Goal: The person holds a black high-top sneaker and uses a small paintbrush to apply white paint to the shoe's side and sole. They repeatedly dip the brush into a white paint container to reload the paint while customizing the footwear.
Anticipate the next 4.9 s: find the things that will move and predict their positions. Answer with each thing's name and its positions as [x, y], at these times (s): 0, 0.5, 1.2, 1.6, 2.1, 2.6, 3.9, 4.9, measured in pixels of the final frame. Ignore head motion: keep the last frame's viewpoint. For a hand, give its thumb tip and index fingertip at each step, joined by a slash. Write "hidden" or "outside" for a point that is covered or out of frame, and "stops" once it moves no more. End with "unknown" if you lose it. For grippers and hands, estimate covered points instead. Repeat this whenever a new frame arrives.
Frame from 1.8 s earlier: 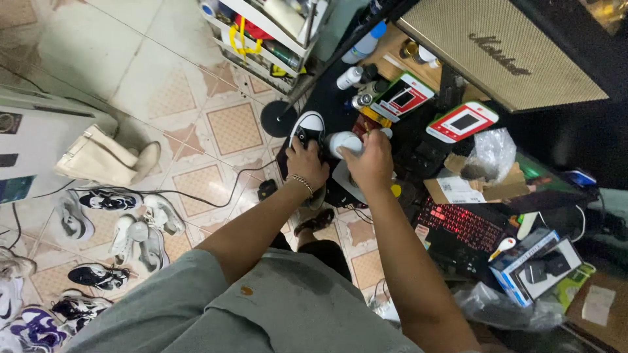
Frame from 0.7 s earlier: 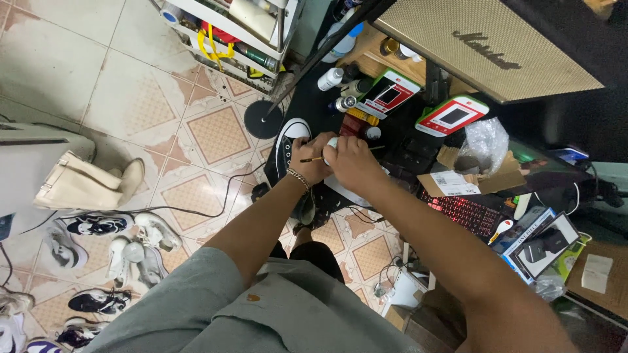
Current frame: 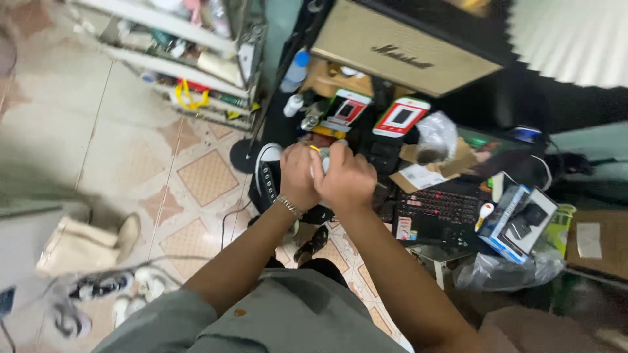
white paint bottle: [322, 167] [417, 318] outside [377, 305] [417, 285] [429, 270] [372, 282] [329, 159]
white bottle cap: hidden hidden [366, 292] [379, 255] [400, 244] [419, 242] [407, 251] [410, 139]
dark-stained inner bottle plug: hidden hidden hidden hidden hidden hidden [380, 235] [322, 154]
small green paintbrush: [318, 150] [347, 246] [370, 312] [386, 254] [401, 239] [425, 249] [432, 270] [451, 139]
left hand: [323, 167]/[315, 157] [381, 235]/[356, 215] [370, 326]/[385, 290] [368, 279]/[370, 235] [394, 266]/[400, 210] [394, 250]/[407, 201] [374, 271]/[374, 228] [331, 169]/[325, 142]
right hand: [311, 154]/[339, 149] [345, 241]/[359, 235] [378, 305]/[361, 288] [374, 279]/[374, 238] [392, 276]/[383, 212] [426, 264]/[393, 228] [428, 257]/[393, 242] [403, 153]/[420, 125]

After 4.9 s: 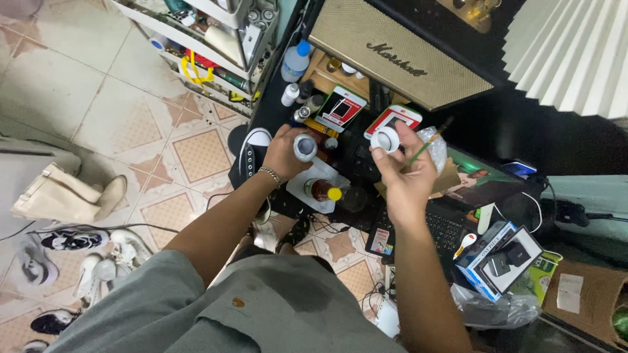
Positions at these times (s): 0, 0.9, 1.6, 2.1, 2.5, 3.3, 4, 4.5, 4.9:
white bottle cap: [385, 140] [384, 110] [362, 187] [349, 183] [340, 172] [356, 178] [442, 13] hidden hidden
dark-stained inner bottle plug: [305, 146] [299, 152] [300, 152] [299, 147] [333, 167] [356, 178] [443, 9] hidden hidden
small green paintbrush: [424, 147] [413, 116] [382, 193] [369, 188] [365, 177] [386, 187] [465, 3] [417, 200] [404, 230]
left hand: [312, 163]/[310, 135] [296, 158]/[295, 155] [293, 156]/[293, 155] [301, 148]/[301, 147] [327, 162]/[320, 162] [338, 162]/[332, 159] [274, 187]/[291, 164] [261, 206]/[258, 207] [253, 220]/[252, 212]
right hand: [375, 153]/[397, 128] [375, 115]/[398, 98] [356, 195]/[372, 177] [344, 193]/[364, 172] [332, 183]/[364, 155] [352, 189]/[386, 162] [430, 20]/[478, 2] [402, 190]/[416, 184] [400, 229]/[403, 208]

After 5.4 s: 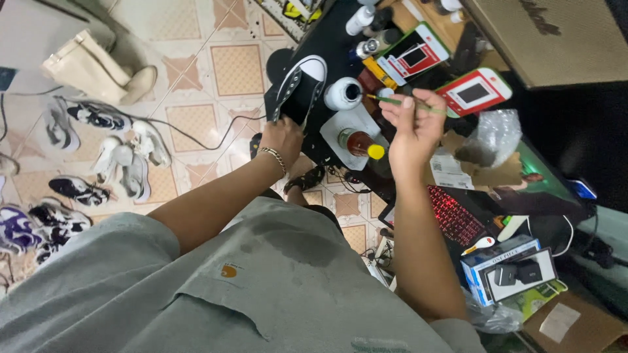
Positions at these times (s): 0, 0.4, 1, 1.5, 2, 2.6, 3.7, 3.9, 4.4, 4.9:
black high-top sneaker: [298, 96] [298, 99] [267, 136] [278, 204] [261, 221] [245, 223] [281, 226] [287, 208] [307, 217] [312, 212]
small green paintbrush: [400, 103] [383, 87] [380, 91] [408, 108] [400, 104] [402, 98] [438, 224] [399, 256] [404, 292] [408, 301]
left hand: [297, 144]/[289, 132] [295, 153]/[287, 144] [243, 148]/[248, 150] [229, 222]/[242, 200] [213, 257]/[230, 229] [206, 282]/[208, 249] [227, 288]/[248, 273] [237, 249]/[250, 242] [273, 256]/[271, 238] [278, 254]/[273, 258]
right hand: [408, 99]/[415, 91] [372, 83]/[374, 80] [372, 87]/[372, 83] [420, 102]/[422, 99] [395, 98]/[401, 94] [398, 92]/[401, 87] [444, 221]/[461, 225] [410, 252]/[423, 257] [394, 290]/[415, 287] [398, 300]/[417, 296]

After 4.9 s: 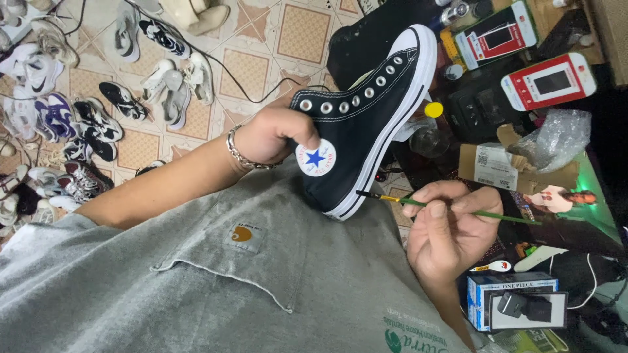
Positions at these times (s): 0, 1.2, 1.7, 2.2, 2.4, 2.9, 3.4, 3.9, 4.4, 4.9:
black high-top sneaker: [360, 126] [365, 120] [353, 116] [346, 116] [351, 117] [354, 116] [357, 116] [355, 115] [335, 65] [344, 68]
small green paintbrush: [446, 208] [469, 178] [459, 180] [445, 193] [444, 196] [451, 194] [453, 195] [462, 193] [470, 184] [435, 180]
left hand: [318, 146]/[312, 148] [278, 161]/[308, 157] [274, 151]/[310, 144] [305, 129]/[308, 125] [313, 130]/[307, 132] [319, 128]/[309, 135] [315, 132]/[317, 106] [308, 135]/[313, 99] [296, 102]/[283, 96] [318, 112]/[325, 102]
right hand: [436, 204]/[458, 205] [466, 169]/[491, 183] [450, 170]/[473, 184] [432, 184]/[454, 191] [426, 185]/[448, 192] [436, 183]/[457, 191] [439, 185]/[461, 192] [456, 185]/[475, 192] [463, 174]/[479, 183] [423, 163]/[441, 179]

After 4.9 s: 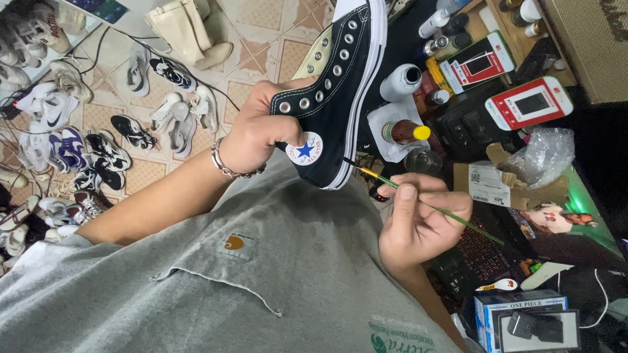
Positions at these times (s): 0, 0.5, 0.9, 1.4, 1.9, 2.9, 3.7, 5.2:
black high-top sneaker: [332, 103] [332, 104] [330, 104] [329, 105] [326, 106] [326, 105] [327, 104] [332, 134]
small green paintbrush: [420, 200] [418, 202] [418, 204] [418, 208] [413, 208] [412, 202] [413, 202] [404, 210]
left hand: [310, 142]/[315, 133] [311, 144]/[316, 135] [312, 143]/[318, 132] [308, 143]/[316, 133] [305, 145]/[309, 136] [305, 150]/[312, 141] [305, 149]/[312, 140] [287, 144]/[284, 143]
right hand: [408, 185]/[426, 199] [399, 185]/[417, 200] [399, 186]/[418, 202] [401, 190]/[417, 206] [396, 191]/[413, 206] [394, 185]/[411, 199] [395, 186]/[408, 199] [385, 198]/[409, 204]

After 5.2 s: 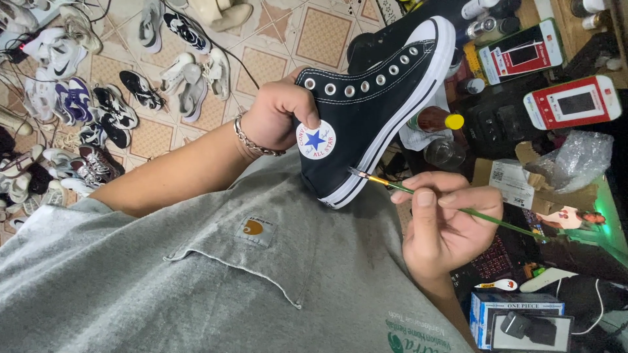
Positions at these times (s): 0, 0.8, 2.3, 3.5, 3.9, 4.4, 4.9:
black high-top sneaker: [368, 113] [370, 110] [358, 115] [326, 76] [324, 75] [335, 80] [341, 76]
small green paintbrush: [444, 203] [447, 204] [474, 179] [479, 53] [498, 56] [504, 72] [528, 95]
left hand: [317, 118]/[315, 117] [316, 121]/[314, 99] [319, 119]/[324, 106] [321, 90]/[322, 99] [326, 110]/[327, 93] [324, 113]/[338, 96] [313, 130]/[337, 95]
right hand: [424, 188]/[450, 197] [423, 187]/[446, 202] [468, 168]/[489, 175] [458, 53]/[463, 51] [481, 51]/[486, 50] [493, 62]/[505, 64] [522, 79]/[532, 84]

